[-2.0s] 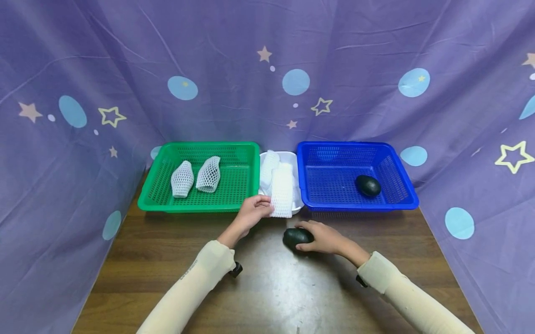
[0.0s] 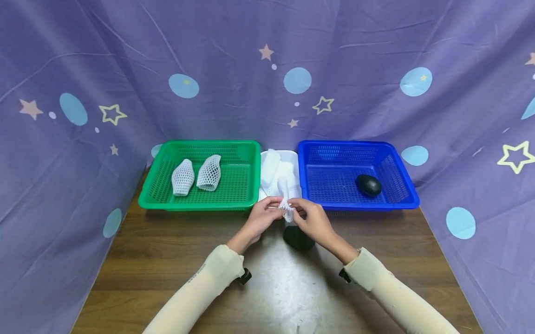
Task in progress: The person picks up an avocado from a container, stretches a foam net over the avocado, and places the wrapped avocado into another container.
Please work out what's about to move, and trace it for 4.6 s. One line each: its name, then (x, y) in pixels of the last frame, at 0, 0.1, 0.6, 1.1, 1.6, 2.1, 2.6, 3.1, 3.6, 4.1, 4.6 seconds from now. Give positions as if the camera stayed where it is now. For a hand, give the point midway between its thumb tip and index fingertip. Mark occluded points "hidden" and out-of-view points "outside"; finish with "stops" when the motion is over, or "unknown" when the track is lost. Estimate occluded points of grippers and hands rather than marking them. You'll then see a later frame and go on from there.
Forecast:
white foam net sleeve: (286, 203) (286, 204) (286, 214) (281, 236) (283, 230) (282, 227) (286, 232) (284, 225) (281, 233) (278, 232) (276, 233)
left hand: (278, 206) (277, 205) (270, 213) (273, 232) (271, 232) (263, 224) (279, 229) (266, 226) (266, 226) (263, 227) (264, 231)
right hand: (284, 207) (284, 207) (291, 216) (279, 231) (284, 226) (289, 226) (282, 227) (289, 221) (281, 226) (281, 227) (277, 224)

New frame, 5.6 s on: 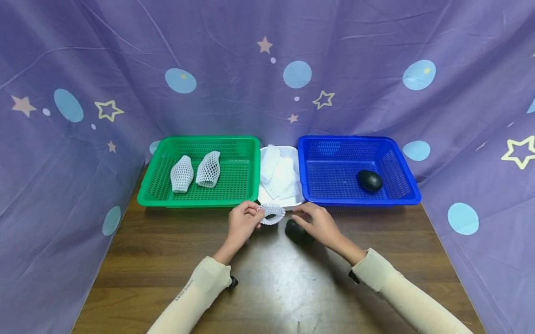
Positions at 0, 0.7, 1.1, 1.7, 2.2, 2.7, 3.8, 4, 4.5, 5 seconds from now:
dark green avocado: (298, 232) (301, 232) (303, 232) (308, 217) (298, 228) stops
white foam net sleeve: (271, 214) (283, 223) (284, 224) (287, 226) (279, 225) (281, 225) (268, 222) (269, 222) (276, 222) (276, 221)
left hand: (256, 211) (268, 219) (269, 220) (273, 222) (272, 222) (274, 222) (283, 230) (284, 230) (279, 238) (279, 237)
right hand: (286, 215) (291, 231) (293, 231) (298, 218) (288, 228) (288, 232) stops

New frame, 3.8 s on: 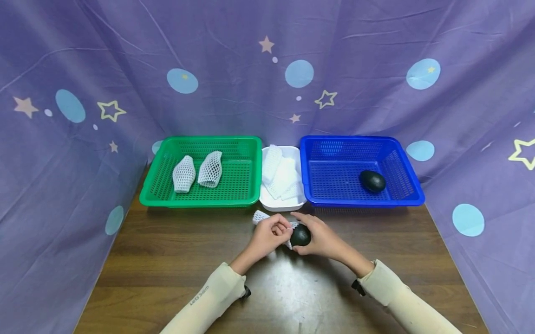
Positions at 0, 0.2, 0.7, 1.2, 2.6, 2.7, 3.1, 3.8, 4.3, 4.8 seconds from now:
white foam net sleeve: (269, 223) (270, 223) (278, 222) (278, 221) (265, 221) (264, 221) (277, 239) (265, 218) (275, 221) (277, 217)

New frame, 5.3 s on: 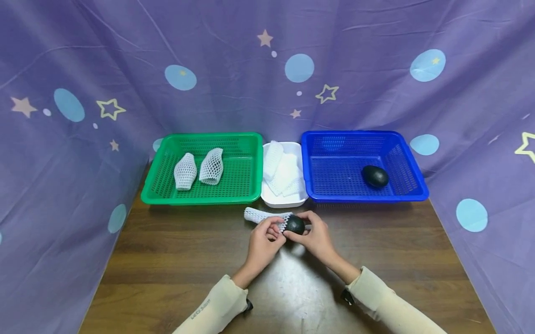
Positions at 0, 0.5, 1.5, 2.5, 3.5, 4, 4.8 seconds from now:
white foam net sleeve: (270, 218) (268, 217) (281, 213) (283, 217) (289, 216) (284, 215) (282, 209)
left hand: (277, 228) (271, 227) (281, 229) (281, 228) (288, 231) (277, 219) (284, 218)

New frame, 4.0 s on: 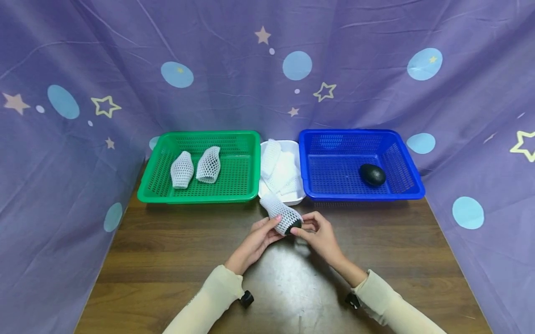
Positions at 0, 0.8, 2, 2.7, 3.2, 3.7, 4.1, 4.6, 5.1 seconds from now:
dark green avocado: (289, 222) (287, 216) (287, 218) (289, 217) (289, 212) (288, 210) (288, 207) (286, 205) (285, 202)
white foam net sleeve: (282, 213) (280, 208) (285, 212) (288, 212) (288, 207) (287, 208) (287, 205) stops
left hand: (275, 217) (282, 217) (280, 223) (281, 224) (281, 219) (278, 214) (277, 212) (277, 210) (276, 207)
right hand: (291, 225) (289, 226) (289, 223) (291, 224) (291, 220) (291, 221) (293, 214) stops

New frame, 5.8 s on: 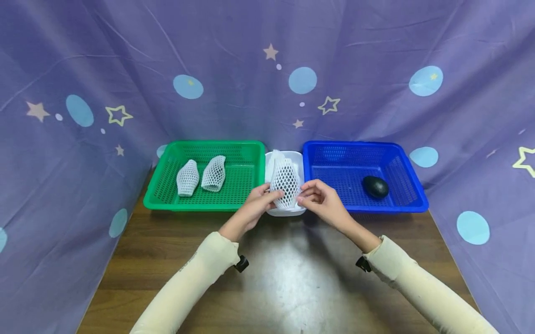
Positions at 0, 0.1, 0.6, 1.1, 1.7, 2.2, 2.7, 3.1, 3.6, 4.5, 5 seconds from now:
dark green avocado: (286, 186) (284, 181) (260, 165) (242, 161) (236, 162) (237, 165) (242, 169) (241, 171) (237, 173) stops
white foam net sleeve: (286, 185) (284, 180) (260, 163) (242, 159) (236, 160) (237, 163) (242, 167) (241, 170) (237, 171) stops
left hand: (276, 189) (275, 183) (253, 169) (236, 166) (229, 165) (229, 167) (234, 171) (234, 174) (230, 174) (225, 173) (225, 170)
right hand: (294, 196) (295, 191) (321, 168) (341, 164) (359, 170) (370, 177) (370, 180) (368, 182) stops

